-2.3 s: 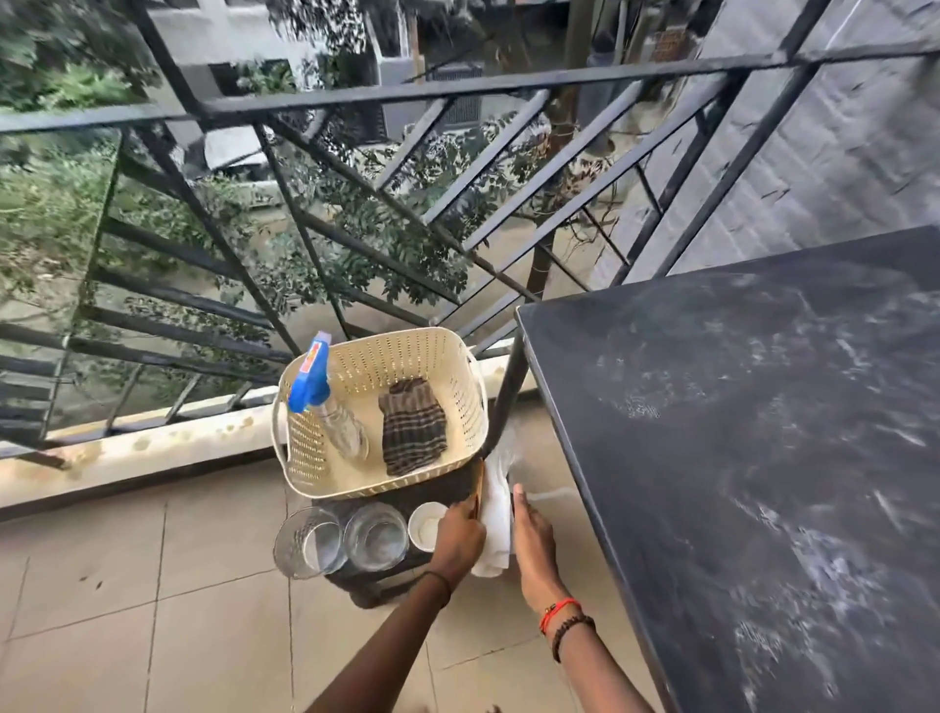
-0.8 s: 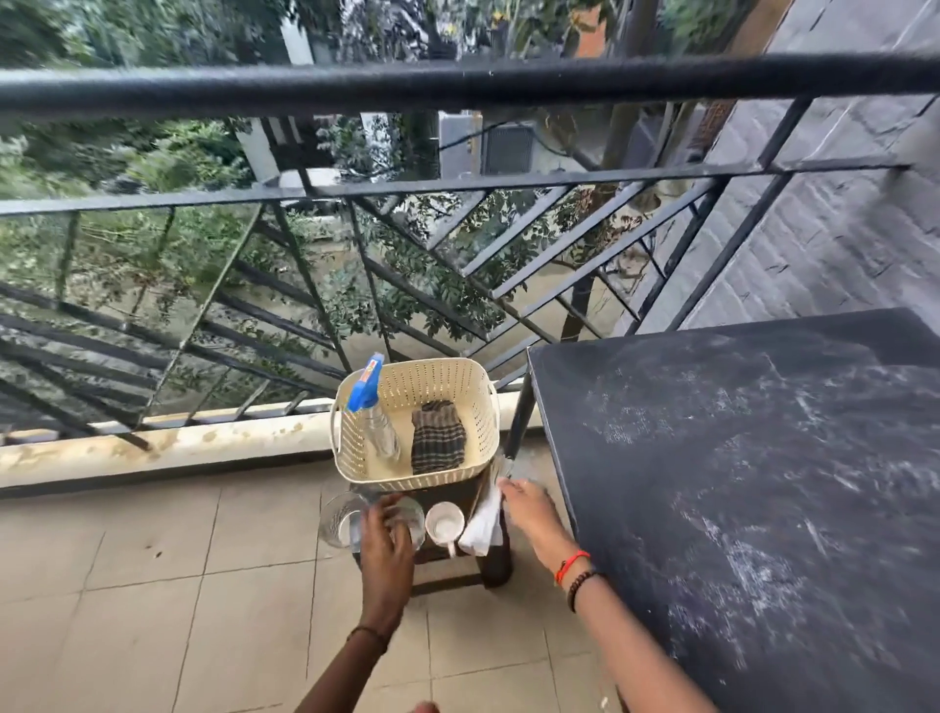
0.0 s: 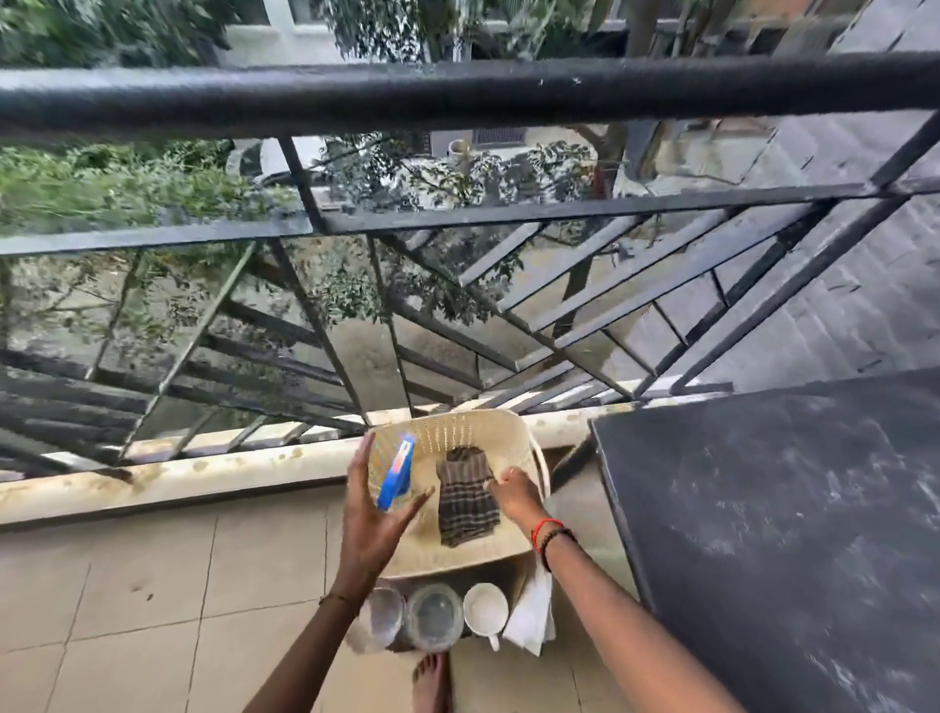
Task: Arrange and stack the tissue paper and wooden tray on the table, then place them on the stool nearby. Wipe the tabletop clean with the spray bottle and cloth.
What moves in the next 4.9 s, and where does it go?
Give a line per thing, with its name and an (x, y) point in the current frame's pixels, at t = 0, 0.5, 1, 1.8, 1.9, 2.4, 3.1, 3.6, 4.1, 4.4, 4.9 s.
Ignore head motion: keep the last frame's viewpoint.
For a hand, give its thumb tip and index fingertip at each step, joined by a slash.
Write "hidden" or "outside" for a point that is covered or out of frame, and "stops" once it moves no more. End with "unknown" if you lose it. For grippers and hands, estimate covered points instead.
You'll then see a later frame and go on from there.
clear spray bottle with blue nozzle: (397, 487) (397, 487) (414, 486) (487, 432) (528, 439) (759, 499) outside outside outside outside (901, 578)
checked cloth: (467, 497) (461, 492) (459, 492) (586, 479) (648, 500) outside outside outside outside outside outside
left hand: (428, 491)/(375, 432) (442, 484)/(414, 424) (431, 464)/(429, 447) (529, 380)/(523, 384) (588, 373)/(580, 381) outside/(920, 447) outside outside outside outside outside
right hand: (488, 485)/(492, 491) (454, 488)/(491, 471) (442, 491)/(456, 481) (579, 474)/(576, 461) (640, 497)/(631, 481) outside outside outside outside outside outside

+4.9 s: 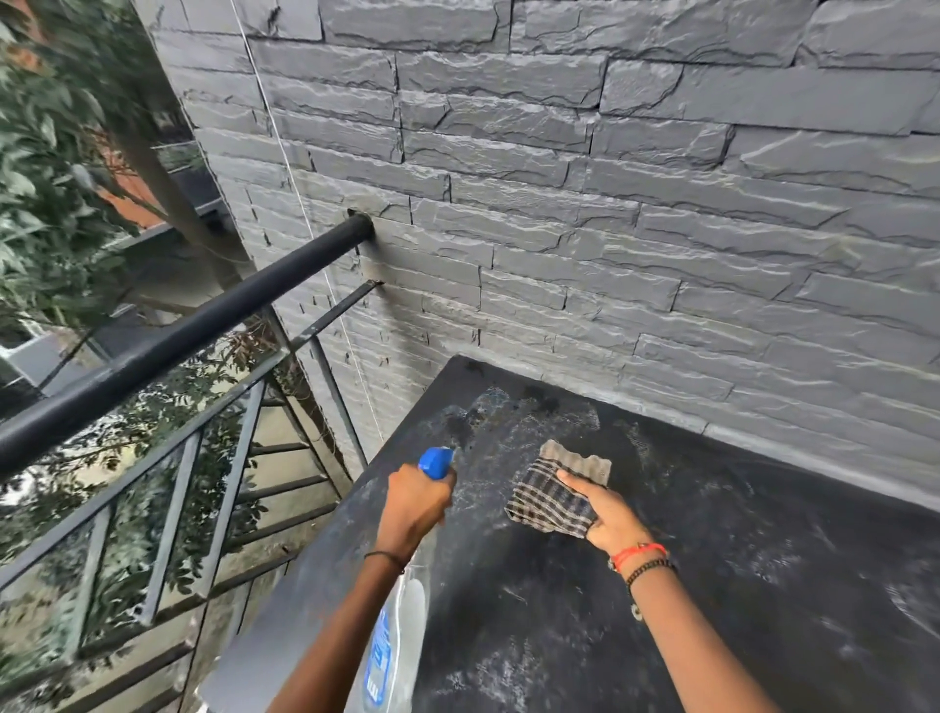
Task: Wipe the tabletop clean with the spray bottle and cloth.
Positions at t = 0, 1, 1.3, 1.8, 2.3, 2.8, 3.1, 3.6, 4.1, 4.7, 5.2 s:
clear spray bottle with blue nozzle: (401, 610) (339, 581) (334, 563) (329, 537) (337, 517) (351, 499) (369, 478) (384, 465) (381, 456) (375, 442) (370, 448)
checked cloth: (558, 490) (507, 492) (473, 466) (474, 459) (435, 481) (433, 443) (513, 450) (482, 445) (474, 394) (500, 388) (512, 390)
left hand: (449, 473)/(445, 502) (369, 469)/(370, 482) (362, 456)/(363, 470) (357, 435)/(354, 446) (362, 420)/(361, 433) (379, 410)/(377, 420) (398, 393)/(395, 403) (408, 382)/(406, 395) (406, 374)/(403, 387) (399, 370)/(397, 384) (395, 374)/(395, 390)
right hand: (554, 478)/(552, 475) (509, 464)/(531, 437) (460, 475)/(469, 445) (469, 473)/(466, 441) (429, 502)/(426, 476) (429, 461)/(423, 431) (510, 468)/(510, 439) (473, 462)/(474, 440) (463, 404)/(468, 382) (488, 389)/(497, 368) (500, 388)/(511, 369)

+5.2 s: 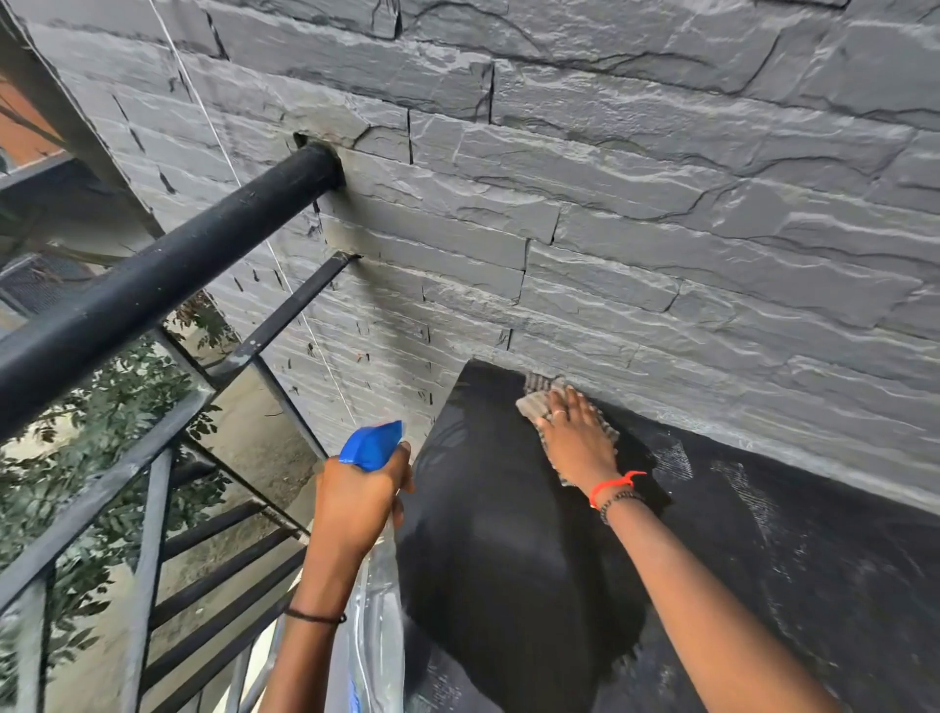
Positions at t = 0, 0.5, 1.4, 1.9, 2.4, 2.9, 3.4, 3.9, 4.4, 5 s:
clear spray bottle with blue nozzle: (376, 606) (368, 604) (330, 668) outside outside outside outside outside outside outside
checked cloth: (562, 419) (550, 440) (500, 578) (470, 630) (539, 569) (600, 668) stops
left hand: (406, 446)/(409, 477) (392, 446)/(392, 473) (349, 472)/(348, 502) (351, 534)/(353, 560) (365, 661)/outside outside outside outside outside outside
right hand: (547, 417)/(558, 385) (533, 449)/(539, 412) (512, 628)/(483, 571) (461, 679)/(447, 609) (539, 590)/(519, 532) (593, 691)/(581, 622) (592, 697)/(580, 629) (596, 703)/(577, 631) (594, 705)/(576, 633) (588, 699)/(574, 630)

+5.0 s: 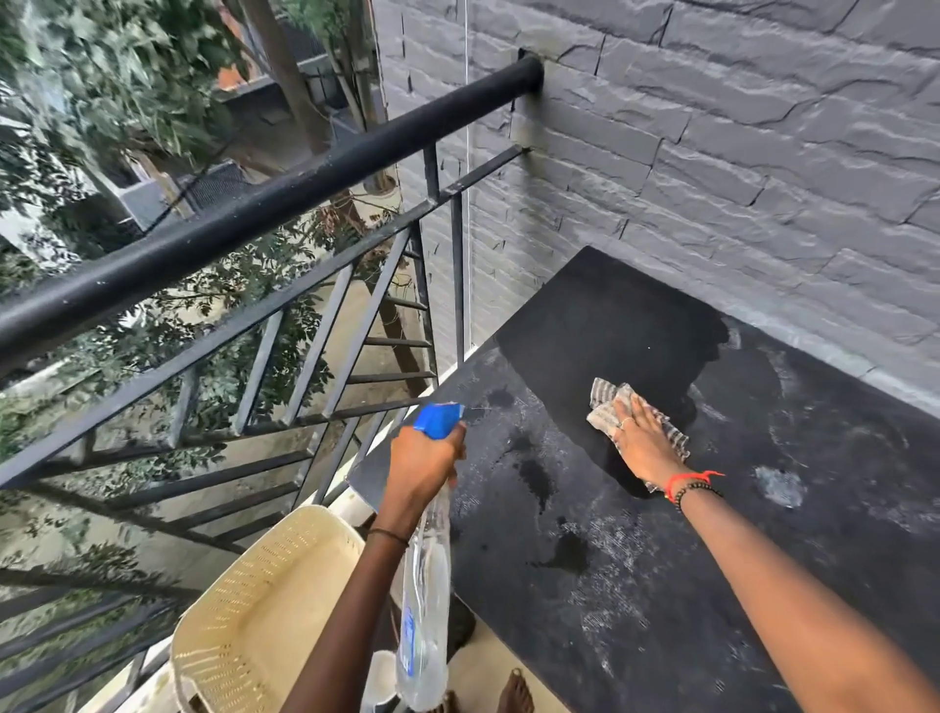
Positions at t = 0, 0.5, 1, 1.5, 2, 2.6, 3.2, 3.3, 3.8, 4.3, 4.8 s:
clear spray bottle with blue nozzle: (426, 581) (399, 539) (383, 526) (353, 538) (328, 579) (304, 610) (311, 616) (315, 618) (367, 612) (402, 580) (432, 518)
checked cloth: (632, 419) (523, 359) (542, 392) (441, 417) (460, 422) (463, 492) (431, 550) (490, 557) (495, 548) (575, 447) (588, 468)
left hand: (460, 427)/(458, 451) (413, 408)/(415, 431) (384, 399)/(385, 413) (351, 408)/(352, 422) (334, 436)/(334, 459) (315, 449)/(317, 469) (344, 455)/(343, 485) (347, 455)/(347, 485) (410, 454)/(407, 488) (446, 439)/(442, 465) (467, 391)/(465, 412)
right hand: (623, 428)/(624, 396) (529, 368)/(510, 332) (545, 404)/(533, 368) (449, 425)/(417, 397) (454, 432)/(441, 394) (465, 506)/(444, 467) (427, 593)/(411, 542) (511, 585)/(469, 536) (494, 567)/(482, 516) (568, 459)/(567, 418) (591, 488)/(580, 440)

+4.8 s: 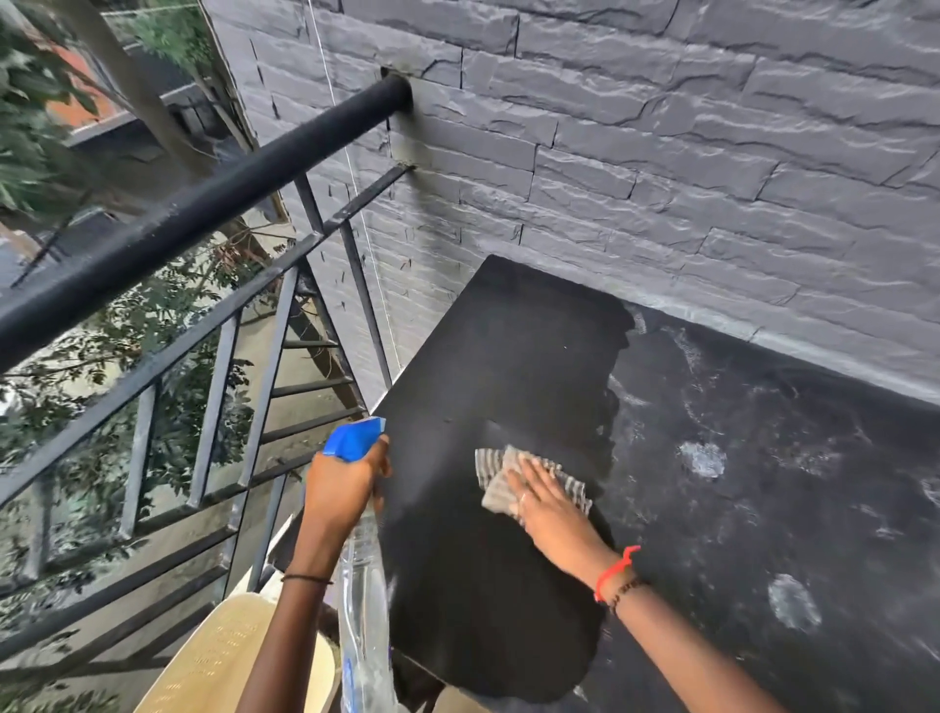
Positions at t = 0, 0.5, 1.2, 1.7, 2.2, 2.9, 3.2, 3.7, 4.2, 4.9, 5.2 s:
clear spray bottle with blue nozzle: (363, 591) (352, 572) (362, 623) (387, 712) outside outside outside outside outside (480, 661) (480, 635)
checked cloth: (526, 484) (440, 506) (457, 582) (532, 611) outside outside outside outside outside (620, 687) (739, 644)
left hand: (380, 438)/(382, 462) (364, 427)/(365, 452) (392, 453)/(391, 484) (445, 521)/(440, 560) (542, 572)/(534, 613) (651, 573)/(638, 610) (747, 578)/(723, 611) (688, 697)/outside (579, 625)/(566, 660) (551, 503)/(542, 542) (551, 486)/(543, 517)
right hand: (532, 503)/(512, 457) (439, 545)/(421, 500) (455, 651)/(433, 584) (528, 644)/(519, 583) outside outside outside outside outside/(725, 685) outside/(578, 688) (724, 652)/(733, 597)

